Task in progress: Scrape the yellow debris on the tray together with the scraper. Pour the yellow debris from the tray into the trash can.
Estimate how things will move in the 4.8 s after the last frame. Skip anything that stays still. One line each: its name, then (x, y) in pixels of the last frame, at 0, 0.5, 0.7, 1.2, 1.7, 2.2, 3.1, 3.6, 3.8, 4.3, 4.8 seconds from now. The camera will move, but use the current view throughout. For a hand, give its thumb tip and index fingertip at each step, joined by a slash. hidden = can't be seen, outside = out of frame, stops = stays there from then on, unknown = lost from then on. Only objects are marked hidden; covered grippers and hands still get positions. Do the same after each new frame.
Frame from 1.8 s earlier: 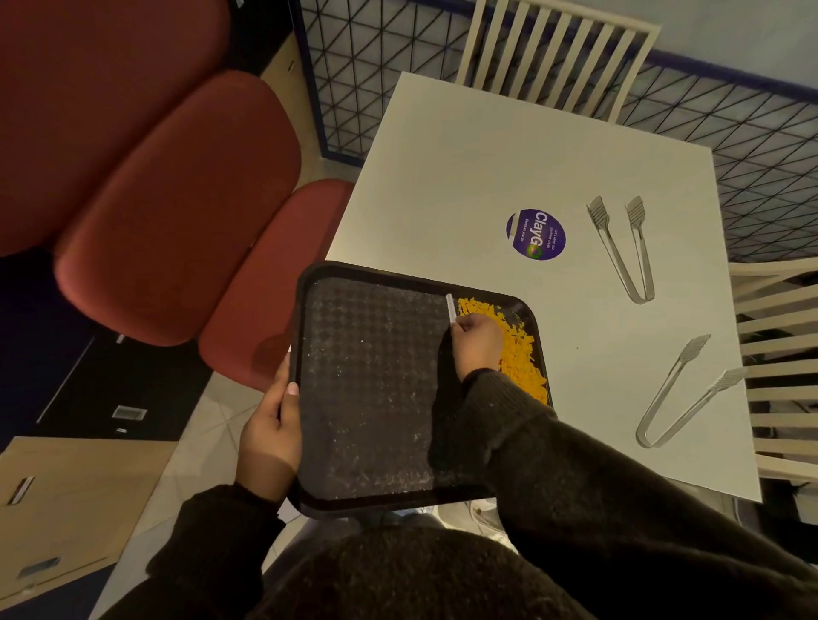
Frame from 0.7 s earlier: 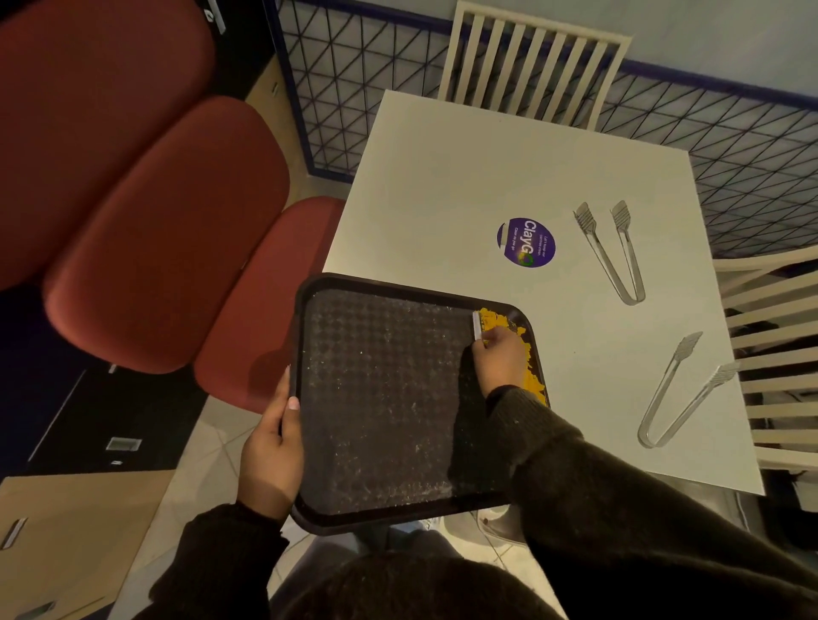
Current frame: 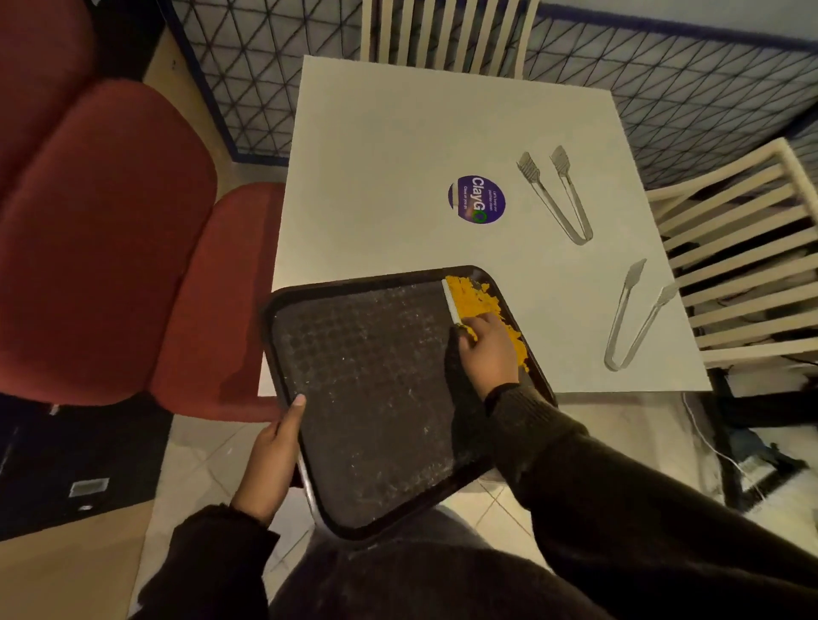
dark brown plastic tray: (399, 387) (454, 434) (514, 470) outside (549, 602) (535, 576) (540, 555) (541, 547) (541, 543) (534, 513) (532, 502)
small white scraper: (451, 302) (489, 338) (541, 365) (602, 516) (528, 508) (525, 501) (533, 486) (521, 479) hidden hidden hidden
pile of yellow debris: (486, 311) (548, 371) (623, 412) (728, 597) (600, 544) (579, 523) (575, 496) (562, 491) (540, 491) stops
left hand: (305, 392)/(330, 403) (371, 457)/(389, 458) (449, 528)/(440, 510) outside (428, 608)/(430, 608) (436, 562)/(446, 571) unknown
right hand: (463, 332)/(462, 322) (567, 469)/(587, 459) (601, 505)/(577, 493) outside outside (603, 600)/(590, 601) (604, 563)/(591, 560) (603, 550)/(591, 545) (600, 544)/(591, 534) (582, 503)/(579, 487) (579, 483)/(572, 470)

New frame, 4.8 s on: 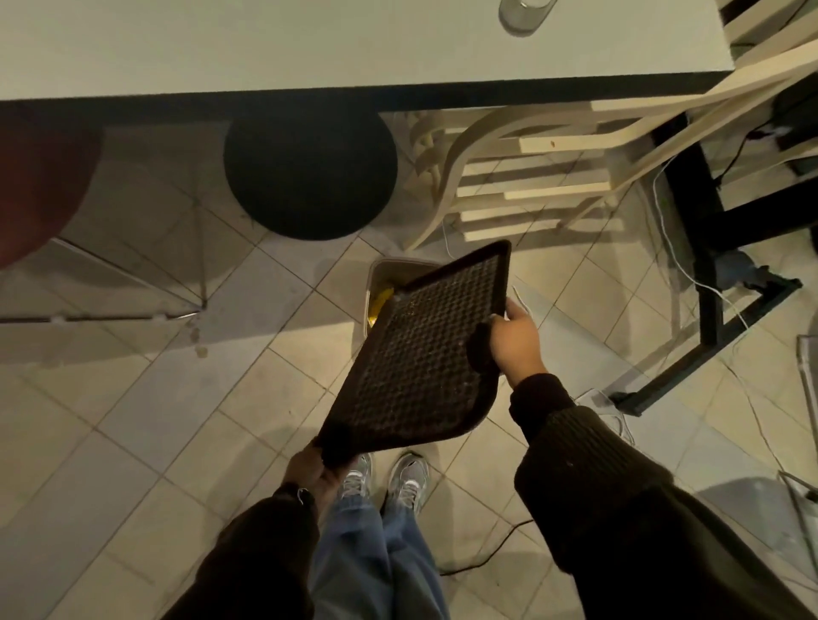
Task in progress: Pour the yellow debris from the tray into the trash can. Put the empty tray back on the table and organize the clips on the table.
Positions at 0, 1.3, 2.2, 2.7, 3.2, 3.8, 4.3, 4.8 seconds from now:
dark brown plastic tray: (422, 355) (430, 360) (429, 373) outside hidden hidden outside outside
left hand: (335, 448)/(345, 440) (355, 472)/(370, 469) (352, 478)/(367, 473) outside unknown
right hand: (492, 315)/(483, 300) (498, 305)/(494, 284) (495, 315)/(484, 306) (734, 597)/(679, 532) unknown

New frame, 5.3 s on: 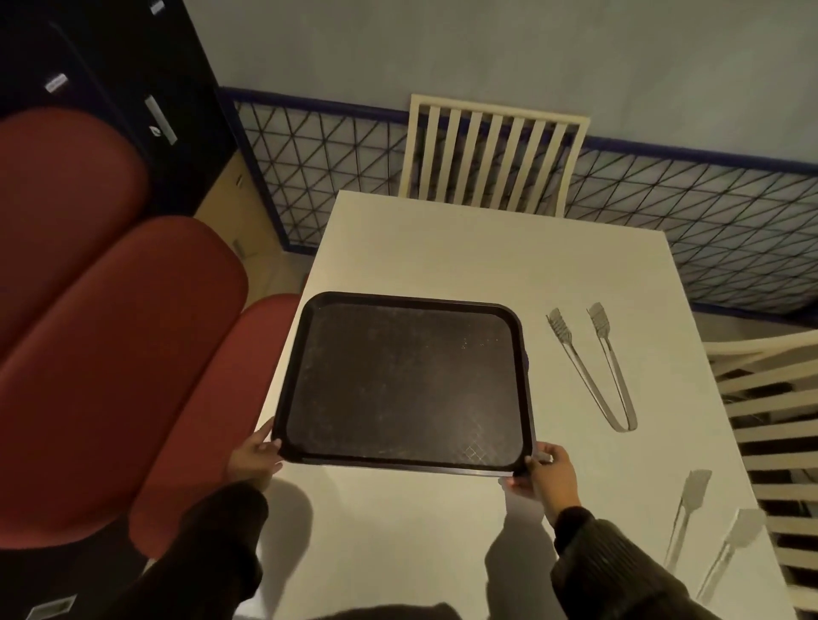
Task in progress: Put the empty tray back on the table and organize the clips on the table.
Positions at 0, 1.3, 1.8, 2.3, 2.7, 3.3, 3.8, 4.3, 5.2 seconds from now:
dark brown plastic tray: (406, 381) (426, 265) stops
metal tongs: (709, 543) (709, 543) (709, 543) (690, 549) (607, 441) (426, 267) (392, 249) (386, 255) (388, 256)
left hand: (276, 447)/(271, 425) (312, 306)/(309, 297) (488, 387)/(493, 377) (526, 405)/(533, 397) (442, 371)/(457, 364) (293, 341)/(309, 325) (277, 355)/(291, 333) (301, 344)/(313, 330) (643, 413)/(631, 381)
right hand: (528, 464)/(532, 449) (526, 337)/(528, 338) (632, 504)/(627, 507) (653, 560)/(728, 577) (571, 462)/(626, 451) (401, 294)/(437, 272) (370, 272)/(405, 254) (375, 275)/(396, 261) (619, 456)/(606, 453)

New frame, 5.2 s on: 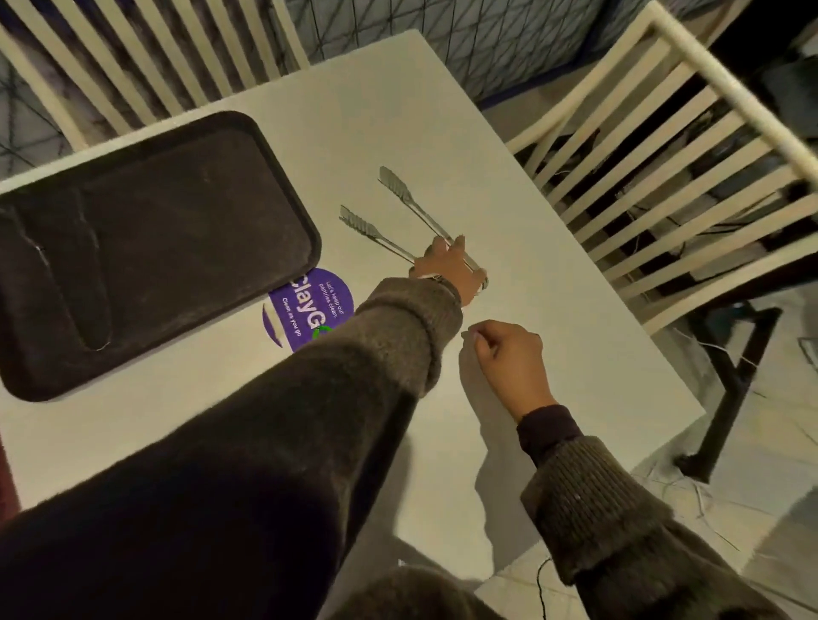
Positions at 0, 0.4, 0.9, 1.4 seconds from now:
metal tongs: (412, 234) (389, 234) (221, 215) (194, 225)
left hand: (482, 268)/(459, 237) (406, 294)/(411, 263) (257, 270)/(221, 227) (224, 258)/(185, 226)
right hand: (478, 336)/(466, 339) (474, 344)/(459, 347) (369, 335)/(362, 338) (333, 332)/(322, 333)

